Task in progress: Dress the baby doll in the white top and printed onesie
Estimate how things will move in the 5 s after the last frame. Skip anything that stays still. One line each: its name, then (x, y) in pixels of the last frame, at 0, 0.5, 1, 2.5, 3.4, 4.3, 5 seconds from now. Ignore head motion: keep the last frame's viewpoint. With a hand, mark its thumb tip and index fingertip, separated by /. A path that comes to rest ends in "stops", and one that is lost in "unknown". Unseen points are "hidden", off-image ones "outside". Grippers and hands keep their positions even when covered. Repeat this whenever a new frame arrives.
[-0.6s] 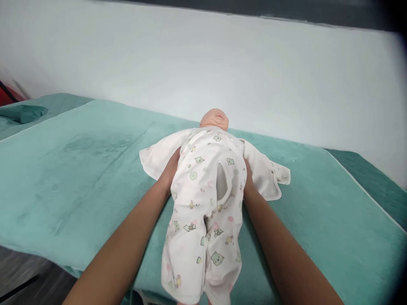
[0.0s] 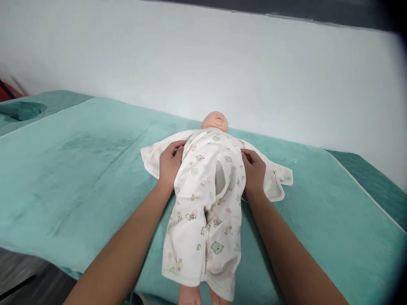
printed baby onesie pants: (207, 203) (204, 200) (206, 201) (198, 261) (199, 267) (206, 212) (208, 213)
left hand: (183, 147)/(187, 143) (202, 137)/(201, 140) (195, 137)/(196, 136) outside outside (184, 192)/(190, 178) (192, 191)/(194, 180)
right hand: (240, 154)/(237, 153) (223, 140)/(225, 144) (229, 136)/(228, 137) (229, 299)/(232, 277) outside (228, 195)/(224, 188) (221, 201)/(216, 190)

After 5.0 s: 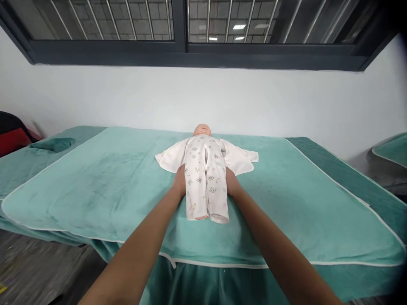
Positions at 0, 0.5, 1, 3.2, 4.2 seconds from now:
white long-sleeved baby top: (176, 155) (176, 155) (175, 159) (180, 156) (201, 159)
left hand: (195, 172)/(195, 167) (185, 179)/(190, 176) (171, 182)/(178, 180) (175, 157)/(177, 164) (197, 134)/(200, 138)
right hand: (214, 175)/(210, 169) (222, 184)/(218, 187) (246, 168)/(252, 166) (202, 141)/(201, 139) (205, 138)/(210, 142)

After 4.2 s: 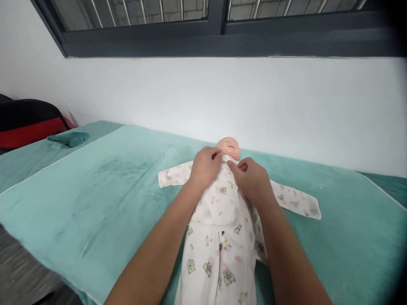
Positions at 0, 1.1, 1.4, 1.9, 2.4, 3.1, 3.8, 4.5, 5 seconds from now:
left hand: (221, 156)/(224, 162) (230, 151)/(229, 152) (233, 151)/(231, 153) (226, 155)/(229, 152) (221, 163)/(229, 161) (229, 172)/(230, 175) (232, 171)/(231, 175) (228, 169)/(229, 172) (228, 167)/(229, 172)
right hand: (231, 163)/(239, 169) (229, 153)/(230, 154) (227, 158)/(228, 156) (225, 160)/(228, 152) (228, 169)/(231, 170) (236, 171)/(237, 178) (236, 175)/(234, 171) stops

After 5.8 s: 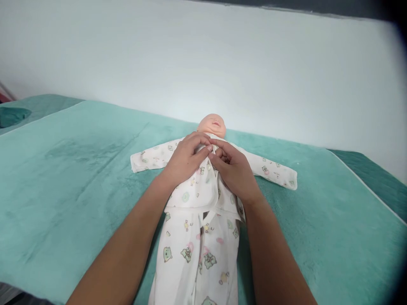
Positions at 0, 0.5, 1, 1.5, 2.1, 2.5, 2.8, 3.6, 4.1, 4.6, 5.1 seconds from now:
left hand: (209, 146)/(213, 151) (206, 148)/(219, 143) (205, 151)/(215, 146) (206, 148)/(214, 148) (207, 149)/(210, 152) (206, 150)/(211, 153) (205, 145)/(218, 137) (204, 146)/(216, 136) (197, 148)/(212, 146) (200, 149)/(210, 150) (215, 161)/(214, 165)
right hand: (210, 156)/(207, 142) (221, 150)/(222, 144) (217, 151)/(218, 147) (217, 151)/(217, 148) (216, 152)/(215, 151) (218, 151)/(218, 151) (220, 148)/(214, 140) (214, 145)/(208, 138) (230, 151)/(219, 144) (221, 150)/(221, 156) (220, 156)/(232, 171)

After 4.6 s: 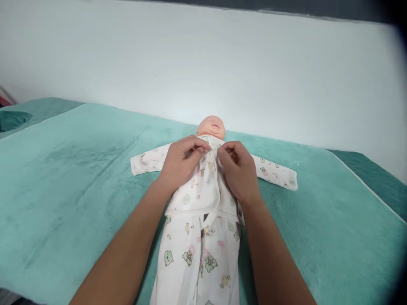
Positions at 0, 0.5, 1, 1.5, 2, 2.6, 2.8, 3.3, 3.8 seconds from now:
left hand: (201, 151)/(211, 152) (216, 162)/(215, 167) (217, 169)/(214, 171) (218, 166)/(215, 169) (218, 168)/(214, 165) (214, 167)/(208, 161) (211, 172)/(209, 163) (207, 175)/(212, 161) (208, 176)/(210, 164)
right hand: (221, 151)/(221, 157) (220, 158)/(233, 172) (225, 171)/(222, 167) (221, 167)/(220, 167) (213, 174)/(217, 169) (213, 175)/(216, 167) (212, 176)/(217, 168) (212, 175)/(218, 170) (211, 178)/(220, 172)

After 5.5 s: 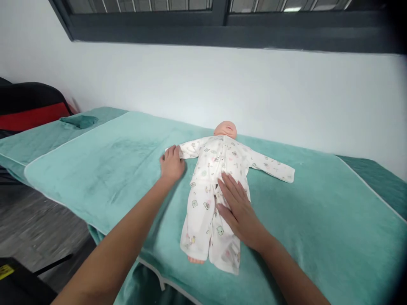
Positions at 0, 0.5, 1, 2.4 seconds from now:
white long-sleeved baby top: (221, 162) (224, 161) (225, 160) (216, 169)
printed baby onesie pants: (212, 222) (212, 222) (212, 222) (214, 212)
left hand: (181, 159)/(179, 146) (169, 152)/(168, 142) (165, 148)/(165, 141) (174, 180)/(175, 173)
right hand: (220, 204)/(217, 179) (280, 173)/(281, 164) (295, 174)/(286, 162) (197, 265)/(200, 274)

